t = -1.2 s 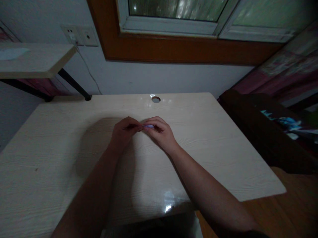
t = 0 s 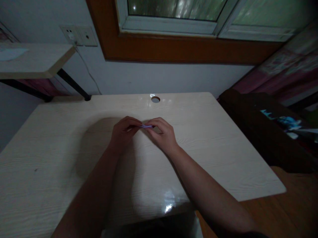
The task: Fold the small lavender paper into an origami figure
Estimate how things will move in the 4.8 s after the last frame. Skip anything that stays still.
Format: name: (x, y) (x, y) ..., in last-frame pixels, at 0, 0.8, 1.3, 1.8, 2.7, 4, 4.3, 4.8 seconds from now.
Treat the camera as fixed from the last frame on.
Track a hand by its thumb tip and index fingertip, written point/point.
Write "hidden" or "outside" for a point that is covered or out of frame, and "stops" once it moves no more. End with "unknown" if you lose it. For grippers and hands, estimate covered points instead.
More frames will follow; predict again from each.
left hand: (141, 127)/(142, 126) (140, 126)/(140, 118) (142, 127)/(140, 124) (143, 128)/(144, 125) (142, 127)/(141, 123) (142, 127)/(142, 125) (143, 128)/(143, 127) (144, 129)/(144, 129)
right hand: (146, 129)/(144, 126) (146, 127)/(145, 125) (146, 128)/(145, 124) (147, 125)/(147, 120) (147, 126)/(148, 123) (147, 127)/(148, 127) (146, 129)/(144, 127) (145, 128)/(143, 127)

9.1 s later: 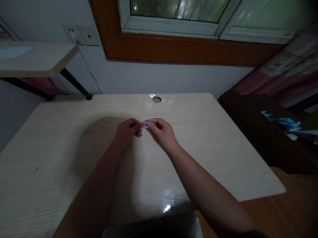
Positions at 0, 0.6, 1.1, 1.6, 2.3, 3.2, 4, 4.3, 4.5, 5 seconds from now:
left hand: (144, 124)/(141, 128) (144, 126)/(143, 130) (140, 120)/(139, 123) (142, 123)/(138, 121) (144, 127)/(142, 122) (146, 127)/(144, 124) (146, 129)/(145, 121) (144, 126)/(143, 119) (144, 125)/(143, 119) (147, 131)/(145, 123)
right hand: (148, 124)/(148, 124) (148, 125)/(147, 127) (149, 126)/(146, 125) (148, 127)/(145, 124) (147, 126)/(150, 120) (148, 126)/(149, 120) (148, 126)/(149, 118) (150, 124)/(151, 119) stops

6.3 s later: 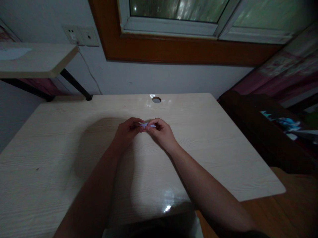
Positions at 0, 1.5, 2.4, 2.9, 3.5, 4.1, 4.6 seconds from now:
left hand: (144, 128)/(143, 122) (143, 126)/(141, 128) stops
right hand: (146, 127)/(149, 126) (147, 128)/(143, 124) (146, 128)/(142, 127) (146, 128)/(143, 127) (145, 128)/(144, 127) (145, 129)/(142, 127) (147, 126)/(146, 124)

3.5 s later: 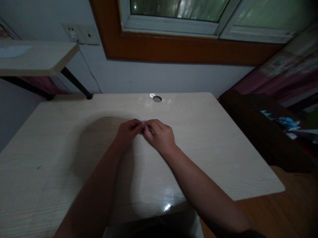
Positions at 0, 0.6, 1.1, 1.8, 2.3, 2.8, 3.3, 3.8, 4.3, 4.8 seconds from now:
left hand: (143, 126)/(143, 127) (143, 124)/(143, 128) (143, 123)/(144, 126) (143, 122)/(145, 128) (145, 124)/(144, 128) (144, 124)/(145, 128) (142, 121)/(143, 125) (145, 126)/(144, 127) (141, 120)/(141, 122) (143, 121)/(142, 123)

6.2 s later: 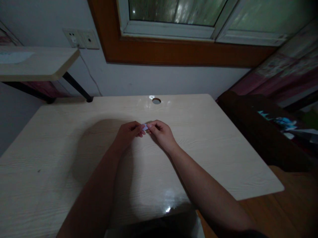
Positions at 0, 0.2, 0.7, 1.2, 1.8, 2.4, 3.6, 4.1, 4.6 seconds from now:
small lavender folded paper: (145, 128) (145, 126) (146, 126) (145, 125) (145, 124) (146, 125) (143, 122) (144, 127) (148, 123)
left hand: (144, 125)/(144, 131) (143, 123)/(144, 130) (144, 125)/(145, 130) (143, 124)/(144, 129) (143, 126)/(144, 121) (143, 125)/(143, 122) (136, 119)/(136, 115) (140, 123)/(142, 119) (144, 127)/(141, 118)
right hand: (148, 124)/(148, 128) (150, 123)/(149, 126) (147, 126)/(146, 128) (149, 124)/(148, 128) (150, 123)/(148, 126) (147, 126)/(146, 126) (153, 122)/(151, 124) (148, 126)/(146, 122) (151, 123)/(149, 120)

